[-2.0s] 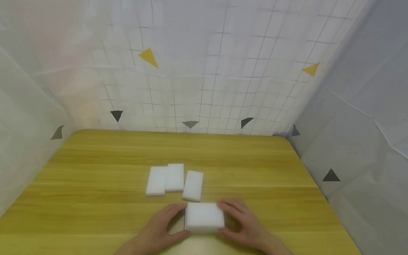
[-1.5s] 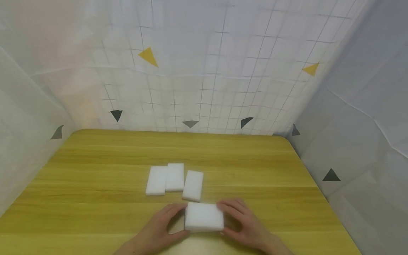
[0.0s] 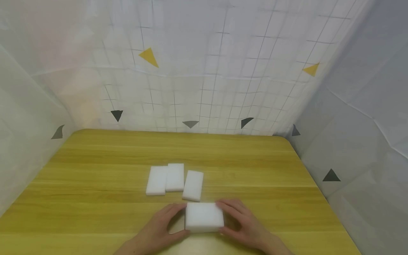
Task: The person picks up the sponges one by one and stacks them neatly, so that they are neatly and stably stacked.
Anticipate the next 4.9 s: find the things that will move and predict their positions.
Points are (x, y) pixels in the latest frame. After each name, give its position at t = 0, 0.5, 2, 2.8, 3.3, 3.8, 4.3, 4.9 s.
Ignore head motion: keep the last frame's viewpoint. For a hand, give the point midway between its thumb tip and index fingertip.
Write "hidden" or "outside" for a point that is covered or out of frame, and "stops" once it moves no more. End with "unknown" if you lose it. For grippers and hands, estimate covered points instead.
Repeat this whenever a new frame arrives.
white rectangular sponge: (193, 185) (193, 185) (193, 185) (193, 185) (193, 181) (185, 181) (187, 181) (189, 182)
white rectangular sponge: (175, 177) (175, 177) (175, 177) (175, 177) (175, 177) (167, 175) (167, 175) (163, 175)
white rectangular sponge: (157, 180) (157, 180) (157, 180) (157, 180) (157, 180) (149, 178) (149, 178) (145, 176)
left hand: (194, 219) (193, 219) (191, 218) (192, 204) (196, 195) stops

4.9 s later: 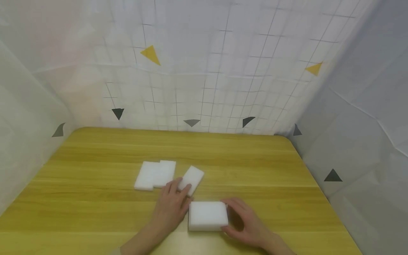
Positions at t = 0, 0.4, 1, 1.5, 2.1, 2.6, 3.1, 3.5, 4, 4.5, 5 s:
white rectangular sponge: (191, 181) (191, 180) (190, 181) (194, 177) (196, 178) (204, 186) (209, 198) (212, 203) stops
left hand: (196, 192) (196, 193) (191, 192) (192, 188) (193, 186) (195, 193) (199, 201) (201, 206) (202, 208) (202, 206) (205, 205)

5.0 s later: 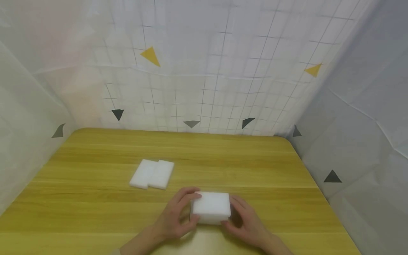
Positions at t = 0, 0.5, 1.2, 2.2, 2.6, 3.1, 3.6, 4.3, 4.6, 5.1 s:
left hand: (204, 206) (205, 206) (205, 206) (205, 207) (205, 207) (205, 207) (204, 206) (186, 184) stops

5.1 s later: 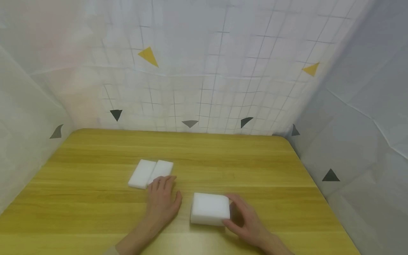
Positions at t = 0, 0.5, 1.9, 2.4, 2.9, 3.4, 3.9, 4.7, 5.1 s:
white rectangular sponge: (161, 174) (171, 174) (185, 179) (185, 178) (186, 177) (189, 175) (194, 175) (199, 178) (202, 182)
left hand: (181, 184) (184, 187) (183, 186) (183, 186) (183, 184) (183, 182) (185, 182) (187, 185) (190, 189)

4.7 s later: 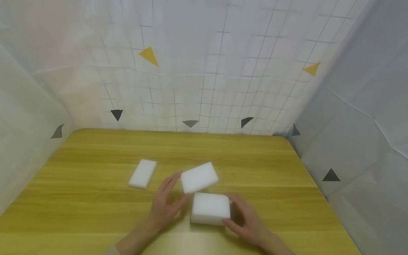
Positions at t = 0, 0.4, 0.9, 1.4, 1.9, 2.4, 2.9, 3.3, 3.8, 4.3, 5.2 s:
white rectangular sponge: (209, 220) (209, 220) (209, 220) (209, 220) (209, 220) (209, 219) (210, 219) (209, 219) (209, 216) (205, 208) (206, 208)
white rectangular sponge: (208, 223) (208, 223) (208, 223) (208, 223) (208, 223) (209, 222) (209, 222) (209, 222) (208, 219) (205, 211) (206, 211)
white rectangular sponge: (211, 205) (211, 205) (211, 205) (211, 205) (211, 205) (210, 215) (210, 215) (210, 215) (209, 213) (207, 205) (207, 205)
white rectangular sponge: (200, 178) (203, 182) (207, 189) (210, 195) (210, 198) (211, 199) (211, 199) (211, 199) (210, 197) (206, 190) (207, 190)
left hand: (188, 185) (190, 188) (194, 194) (197, 198) (197, 200) (198, 201) (198, 201) (198, 202) (198, 201) (195, 193) (195, 193)
right hand: (228, 208) (228, 208) (228, 207) (228, 208) (228, 208) (227, 205) (227, 205) (227, 206) (230, 199) (223, 192) (224, 192)

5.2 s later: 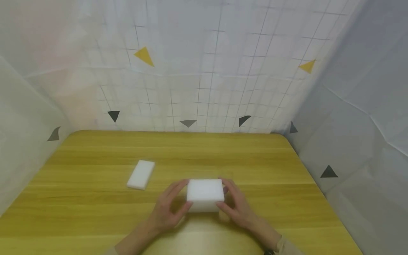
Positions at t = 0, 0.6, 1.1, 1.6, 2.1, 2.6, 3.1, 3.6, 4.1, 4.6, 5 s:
white rectangular sponge: (141, 174) (141, 174) (141, 174) (141, 174) (141, 174) (146, 170) (147, 170) (150, 170) (151, 169) (153, 168) (155, 168)
left hand: (193, 192) (194, 192) (193, 192) (180, 178) (159, 172) (149, 172) (149, 172) (151, 171) (153, 171) (155, 170) (156, 169)

